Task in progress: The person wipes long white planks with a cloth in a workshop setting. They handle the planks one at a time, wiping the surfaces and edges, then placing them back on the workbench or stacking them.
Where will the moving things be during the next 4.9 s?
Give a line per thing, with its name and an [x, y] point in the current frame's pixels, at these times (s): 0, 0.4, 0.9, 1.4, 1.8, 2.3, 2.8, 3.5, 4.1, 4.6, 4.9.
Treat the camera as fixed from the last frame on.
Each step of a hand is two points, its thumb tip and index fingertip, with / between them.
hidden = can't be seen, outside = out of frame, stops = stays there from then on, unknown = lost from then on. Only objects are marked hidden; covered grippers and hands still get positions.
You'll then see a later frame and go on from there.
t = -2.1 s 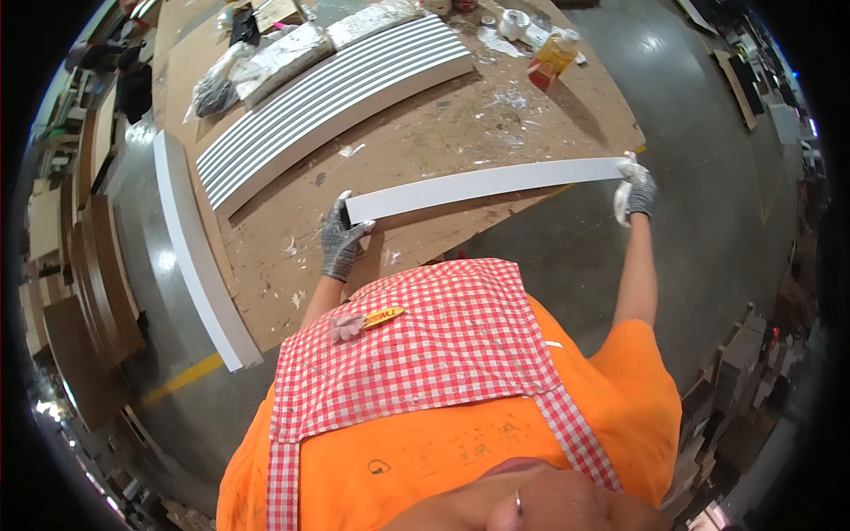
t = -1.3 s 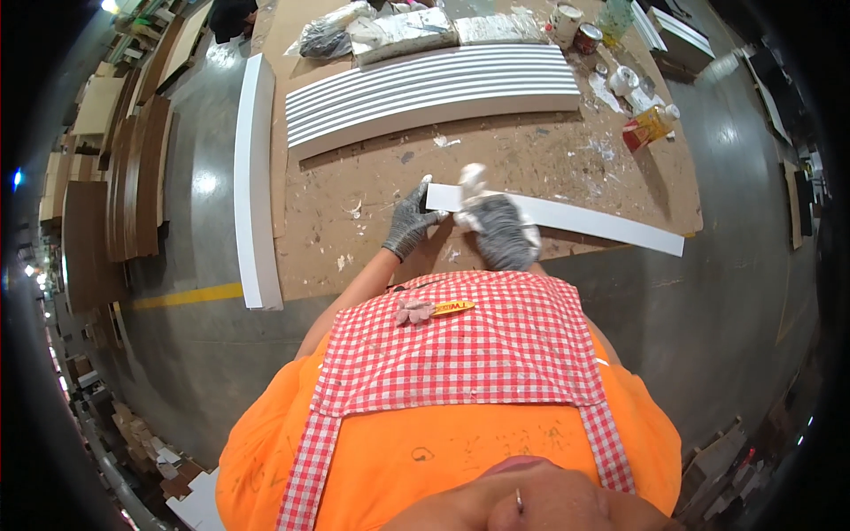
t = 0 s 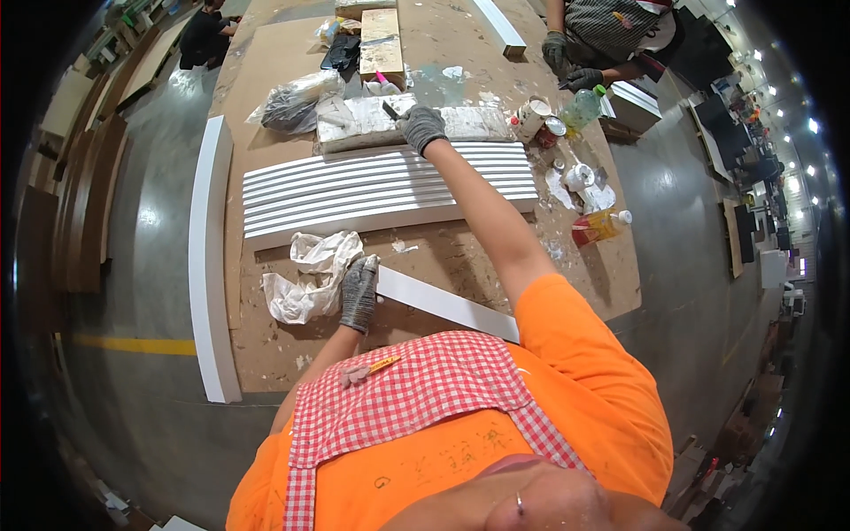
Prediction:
long white plank: [481, 319] [480, 321] [499, 300] [487, 285] [487, 285] [484, 282] stops
small metal scraper blade: [393, 113] [438, 255] [469, 267] [464, 257] [469, 252] [477, 242] [445, 262] [416, 266] [401, 263] [396, 264] [382, 264]
left hand: [373, 270]/[374, 259] [364, 269]/[363, 267] [350, 266]/[358, 270] [352, 262]/[362, 264] [369, 282]/[364, 254] [380, 285]/[367, 254] [384, 292]/[367, 253] [382, 291]/[369, 261] [382, 293]/[369, 261] [380, 293]/[369, 261] [381, 293]/[365, 254]
right hand: [396, 124]/[404, 121] [446, 265]/[452, 265] [480, 279]/[484, 278] [478, 266]/[479, 265] [484, 262]/[487, 258] [488, 252]/[485, 245] [448, 263]/[443, 253] [427, 268]/[422, 257] [417, 269]/[410, 259] [411, 268]/[404, 257] [398, 266]/[391, 255]

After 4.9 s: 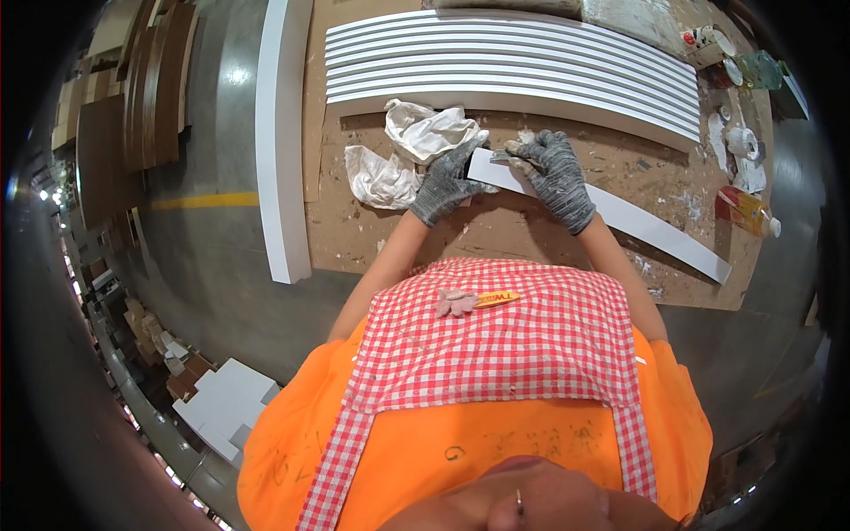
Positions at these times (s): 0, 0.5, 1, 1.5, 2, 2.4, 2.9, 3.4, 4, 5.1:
small metal scraper blade: [503, 158] [515, 160] [501, 154] [486, 152] [479, 147] [524, 148] [511, 154] [505, 164] [526, 150] [501, 161]
left hand: [494, 188]/[483, 136] [497, 183]/[476, 133] [498, 181]/[472, 131] [495, 182]/[470, 125] [497, 181]/[467, 124] [493, 175]/[476, 131] [472, 182]/[479, 150] [469, 154]/[478, 150] [501, 191]/[483, 131] [495, 183]/[489, 146]
right hand: [522, 162]/[516, 146] [528, 163]/[525, 148] [514, 159]/[509, 144] [504, 156]/[498, 140] [498, 153]/[493, 138] [537, 157]/[534, 140] [526, 168]/[526, 150] [522, 171]/[521, 154] [534, 164]/[541, 154] [510, 166]/[515, 161]

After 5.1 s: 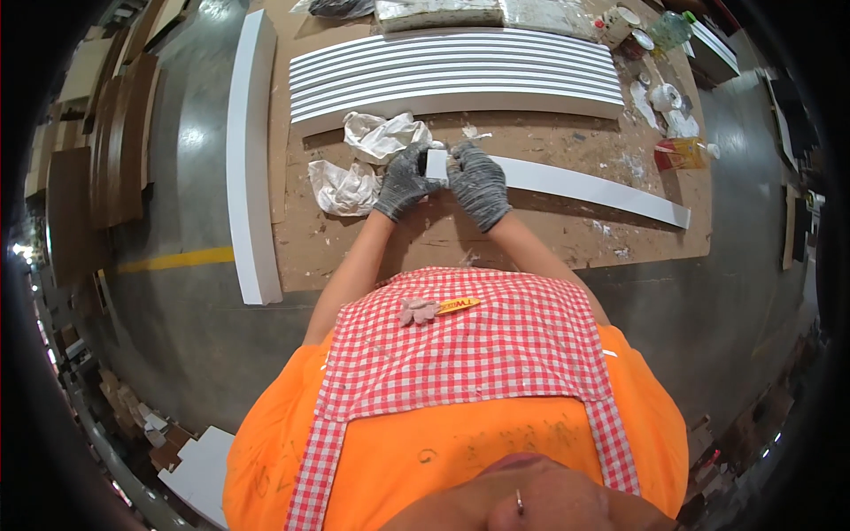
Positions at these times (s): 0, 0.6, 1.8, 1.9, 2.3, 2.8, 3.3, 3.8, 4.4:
small metal scraper blade: [450, 157] [519, 168] [604, 183] [597, 179] [674, 206] [687, 201] [674, 202] [551, 169] [452, 175]
right hand: [459, 159]/[463, 156] [524, 177]/[529, 177] [606, 190]/[609, 186] [601, 189]/[603, 185] [674, 210]/[676, 207] [693, 210]/[697, 207] [678, 206]/[679, 206] [553, 171]/[554, 171] [460, 185]/[464, 179]

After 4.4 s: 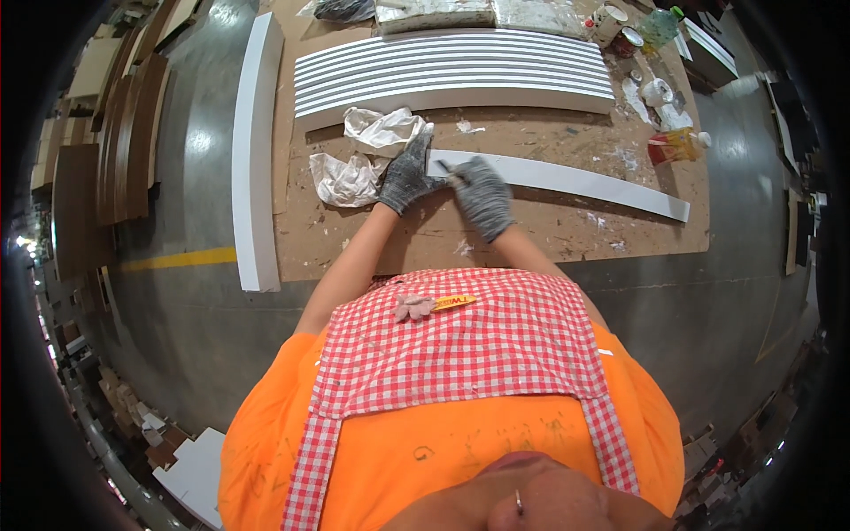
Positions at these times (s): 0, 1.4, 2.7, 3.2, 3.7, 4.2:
long white plank: [568, 179] [573, 181] [542, 177] [541, 184] stops
small metal scraper blade: [446, 167] [695, 224] [686, 201] [505, 143] [440, 173] [659, 202]
left hand: [448, 179]/[430, 133] [449, 180]/[435, 144] [400, 184]/[393, 172] [400, 186]/[398, 174] [402, 191]/[404, 174] [384, 167]/[392, 168]
right hand: [454, 177]/[459, 171] [693, 221]/[688, 228] [679, 197]/[682, 206] [513, 158]/[515, 157] [455, 187]/[449, 177] [661, 206]/[661, 210]

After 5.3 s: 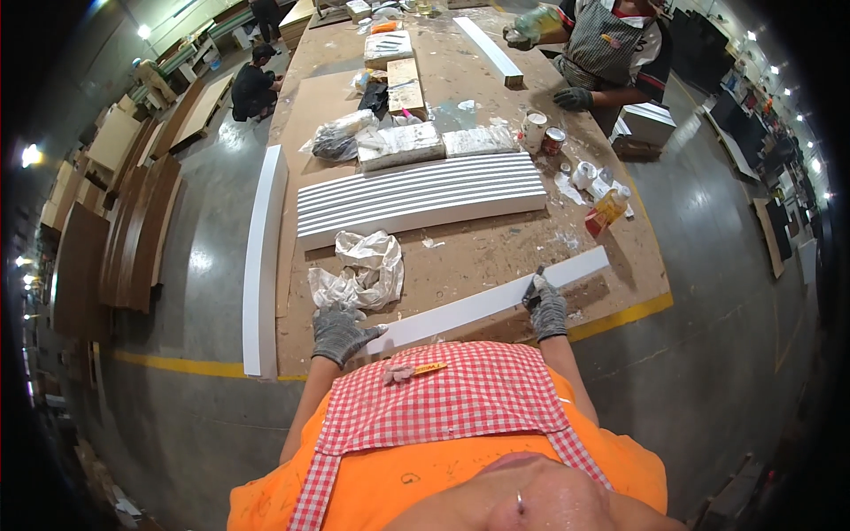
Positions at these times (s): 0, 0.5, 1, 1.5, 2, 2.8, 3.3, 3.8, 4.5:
long white plank: [481, 305] [429, 287] [396, 248] [259, 237] [236, 242] [246, 247] [249, 242] [253, 240] [252, 261]
small metal scraper blade: [539, 272] [466, 236] [432, 211] [477, 258] [483, 257] [481, 260] [477, 260] [478, 261] [467, 248]
left hand: [381, 336]/[357, 315] [404, 339]/[385, 297] [384, 305]/[359, 277] [268, 271]/[260, 274] [246, 267]/[221, 241] [252, 272]/[234, 254] [253, 270]/[237, 256] [262, 257]/[242, 261] [271, 336]/[233, 327]
right hand: [537, 277]/[534, 279] [466, 244]/[466, 243] [436, 221]/[430, 224] [477, 262]/[474, 270] [485, 261]/[480, 267] [484, 264]/[481, 270] [481, 264]/[477, 269] [482, 267]/[478, 272] [473, 251]/[467, 254]

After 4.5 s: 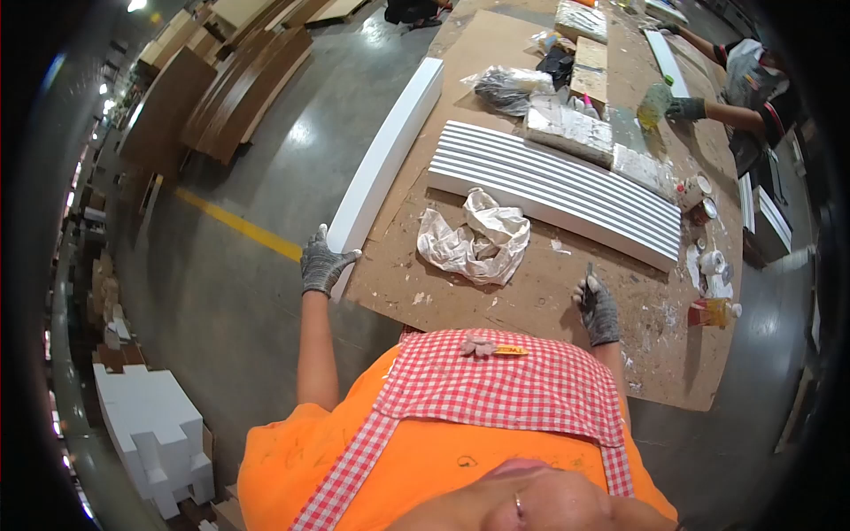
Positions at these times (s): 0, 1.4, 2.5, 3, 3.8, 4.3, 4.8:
long white plank: [371, 170] [375, 171] [370, 185] [371, 181] [369, 183] [367, 190] [365, 194]
small metal scraper blade: [590, 271] [384, 146] [356, 223] [350, 239] [343, 259] [333, 283] [330, 296]
left hand: [356, 254]/[320, 227] [343, 275]/[318, 263] [341, 286]/[318, 275] stops
right hand: [594, 278]/[586, 275] [396, 145]/[394, 147] [369, 226]/[365, 221] [367, 237]/[363, 233] [357, 257]/[357, 253] [350, 283]/[346, 278] [344, 297]/[342, 292]

